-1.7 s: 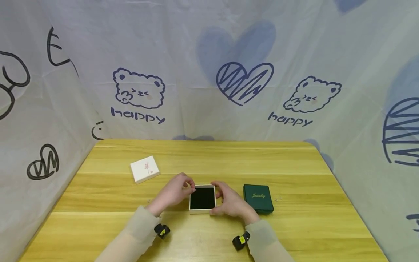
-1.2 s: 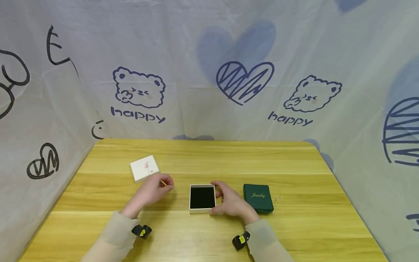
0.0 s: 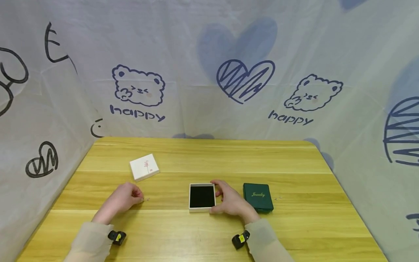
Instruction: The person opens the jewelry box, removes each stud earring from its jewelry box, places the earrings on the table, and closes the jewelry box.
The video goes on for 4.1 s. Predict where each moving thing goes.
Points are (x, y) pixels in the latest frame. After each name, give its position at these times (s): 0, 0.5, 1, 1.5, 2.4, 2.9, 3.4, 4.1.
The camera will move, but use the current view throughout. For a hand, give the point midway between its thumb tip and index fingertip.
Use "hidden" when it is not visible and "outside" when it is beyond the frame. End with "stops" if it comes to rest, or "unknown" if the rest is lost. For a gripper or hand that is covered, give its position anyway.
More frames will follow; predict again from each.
white box lid with pink flower print: (144, 167) (144, 167) (144, 167) (144, 167) (145, 166) (146, 167) (151, 168) (172, 172)
left hand: (145, 196) (145, 195) (143, 188) (139, 170) (143, 166) (143, 168) (147, 168) (166, 173)

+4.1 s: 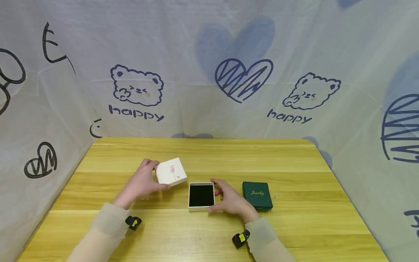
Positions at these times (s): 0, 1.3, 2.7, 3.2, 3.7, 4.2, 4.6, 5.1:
white box lid with pink flower print: (172, 172) (199, 190) (201, 193) (201, 194) (201, 195) (201, 196) (196, 196) (185, 196)
left hand: (165, 173) (193, 187) (192, 191) (192, 192) (193, 192) (192, 193) (189, 193) (177, 192)
right hand: (208, 190) (208, 185) (209, 189) (208, 190) (208, 190) (208, 191) (204, 192) (193, 192)

